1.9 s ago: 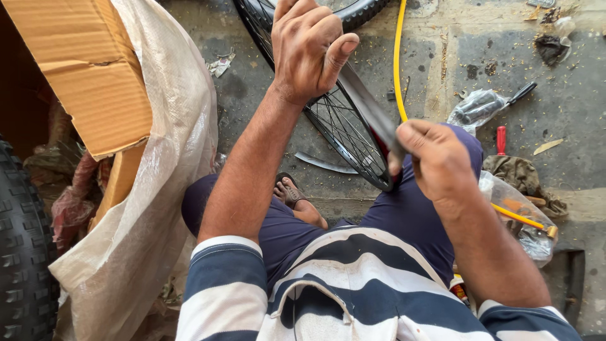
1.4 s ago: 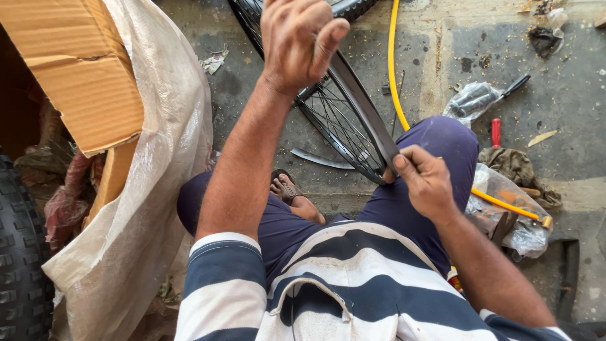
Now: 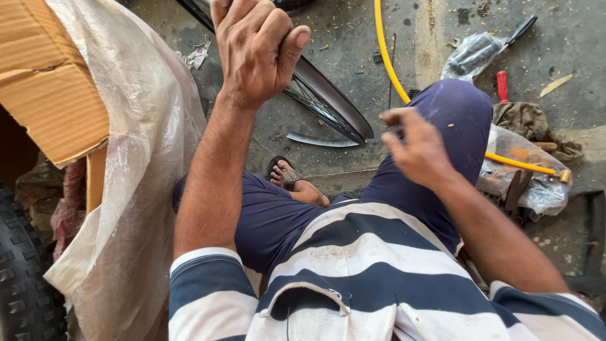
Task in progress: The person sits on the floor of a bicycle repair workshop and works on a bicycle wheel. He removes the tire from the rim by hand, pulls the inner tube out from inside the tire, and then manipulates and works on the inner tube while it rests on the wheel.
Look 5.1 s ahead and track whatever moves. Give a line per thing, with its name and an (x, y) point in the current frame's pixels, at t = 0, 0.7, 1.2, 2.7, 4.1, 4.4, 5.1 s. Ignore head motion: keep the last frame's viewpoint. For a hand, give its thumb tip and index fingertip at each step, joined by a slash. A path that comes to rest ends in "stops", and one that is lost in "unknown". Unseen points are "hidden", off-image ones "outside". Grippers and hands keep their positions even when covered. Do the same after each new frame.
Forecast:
black spoked bicycle wheel rim: (279, 71) (280, 62) (273, 56) (266, 51) (263, 43) (263, 44) (273, 45)
black rubber rim strip: (322, 87) (315, 75) (310, 67) (312, 58) (263, 24) (258, 25) (252, 14)
left hand: (301, 36)/(279, 44) (321, 89)/(302, 58) (307, 69)/(279, 44) (311, 70)/(289, 42) (336, 94)/(340, 81) (343, 95)/(349, 87) (312, 83)/(315, 63)
right hand: (388, 132)/(389, 119) (345, 106)/(348, 97) (376, 105)/(380, 93) (363, 97)/(378, 92) (360, 91)/(360, 75) (360, 93)/(358, 82) (354, 96)/(357, 90)

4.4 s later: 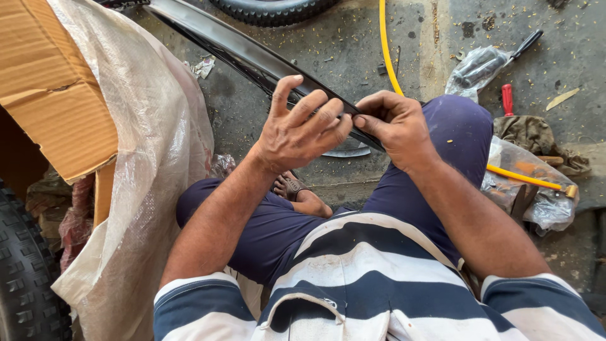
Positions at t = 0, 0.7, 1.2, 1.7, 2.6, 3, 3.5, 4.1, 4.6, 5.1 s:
black spoked bicycle wheel rim: (265, 74) (275, 77) (266, 82) (267, 85) (272, 78) (269, 76) (280, 79) (275, 81) (276, 82) (286, 86)
black rubber rim strip: (260, 57) (255, 48) (254, 47) (259, 44) (264, 39) (268, 39) (271, 43) (246, 54) (310, 93) (299, 74)
left hand: (342, 124)/(348, 117) (312, 113)/(315, 97) (314, 106)/(318, 90) (347, 126)/(347, 104) (332, 111)/(336, 94) (333, 109)/(337, 90) (335, 115)/(339, 95) (299, 101)/(300, 90) (319, 121)/(299, 92) (266, 70)/(259, 52)
right hand: (358, 119)/(356, 108) (353, 124)/(355, 117) (354, 116)/(355, 108) (362, 124)/(369, 117) (367, 120)/(369, 119) (373, 126)/(362, 113) (362, 110)/(368, 95) (359, 131)/(357, 117) (376, 139)/(372, 147) (358, 153)/(368, 131)

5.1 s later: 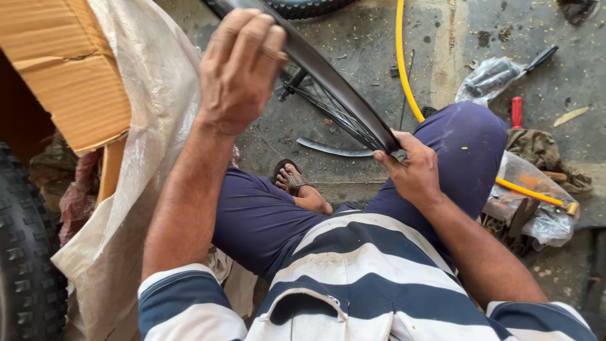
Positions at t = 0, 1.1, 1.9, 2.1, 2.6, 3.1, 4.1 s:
black spoked bicycle wheel rim: (303, 76) (286, 80) (244, 87) (238, 86) (246, 96) (254, 86) (268, 73)
black rubber rim strip: (317, 64) (273, 92) (198, 81) (189, 90) (199, 106) (225, 65) (239, 69)
left hand: (285, 57)/(280, 38) (271, 65)/(284, 55) (228, 112)/(208, 93) (228, 111)/(206, 92) (228, 130)/(212, 109) (250, 135)/(230, 115) (263, 117)/(246, 94)
right hand: (368, 150)/(380, 129) (363, 106)/(361, 84) (248, 68)/(223, 62) (237, 81)/(216, 75) (245, 95)/(229, 94) (262, 108)/(241, 106) (290, 62)/(274, 52)

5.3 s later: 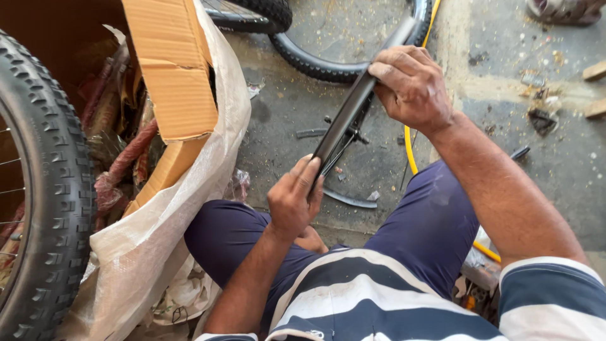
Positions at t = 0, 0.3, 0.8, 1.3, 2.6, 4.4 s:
black spoked bicycle wheel rim: (352, 118) (328, 116) (323, 66) (298, 104) (287, 127) (287, 127)
black rubber rim strip: (348, 112) (316, 96) (300, 21) (252, 74) (241, 114) (241, 114)
knobby black Hartex bicycle tire: (346, 24) (346, 24) (346, 24) (368, 24) (481, 142) (397, 142)
left hand: (322, 176)/(311, 153) (327, 155)/(318, 105) (322, 106)/(305, 85) (281, 145)/(283, 143) (328, 161)/(317, 143) (451, 82)/(424, 89)
right hand: (369, 84)/(366, 66) (354, 112)/(360, 90) (356, 86)/(363, 63) (351, 85)/(361, 62) (484, 176)/(504, 149) (370, 190)/(351, 186)

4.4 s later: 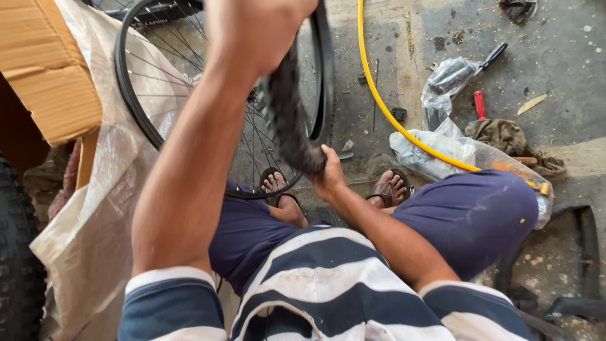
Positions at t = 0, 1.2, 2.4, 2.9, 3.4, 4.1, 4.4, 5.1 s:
black spoked bicycle wheel rim: (213, 95) (213, 95) (213, 95) (213, 95) (215, 99) (248, 73) (265, 73) (321, 95)
black rubber rim strip: (128, 90) (128, 90) (128, 90) (128, 90) (149, 111) (199, 84) (230, 83) (314, 84)
knobby black Hartex bicycle tire: (298, 81) (402, 57) (344, 108) (349, 88) (339, 89) (362, 98) (366, 98) (385, 117)
left hand: outside/(294, 13) (288, 113)/(310, 103) (354, 154)/(342, 147) (270, 157)/(247, 145) (210, 146)/(174, 124) (241, 108)/(209, 76) (266, 105)/(237, 72) (336, 93)/(317, 63)
right hand: (324, 141)/(305, 142) (505, 108)/(592, 11) (328, 131)/(344, 83) (386, 116)/(397, 83) (404, 100)/(385, 69) (390, 135)/(395, 103) (394, 131)/(396, 96) (413, 152)/(423, 116)

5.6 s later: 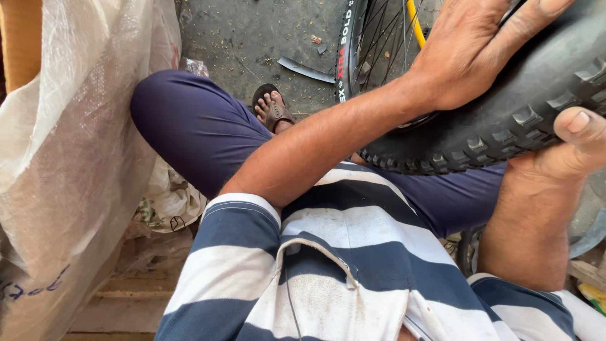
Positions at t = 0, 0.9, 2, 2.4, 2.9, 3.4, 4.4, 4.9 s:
black spoked bicycle wheel rim: (407, 47) outside outside outside outside outside hidden hidden
knobby black Hartex bicycle tire: (473, 85) outside outside outside outside outside outside outside
left hand: (548, 8)/outside (433, 132)/(435, 21) (316, 167)/(324, 72) (310, 181)/(318, 79) (373, 132)/outside (340, 171)/(340, 52) (386, 137)/(360, 28) (377, 134)/(358, 17)
right hand: (565, 117)/(555, 35) (595, 30)/outside outside outside outside outside outside outside

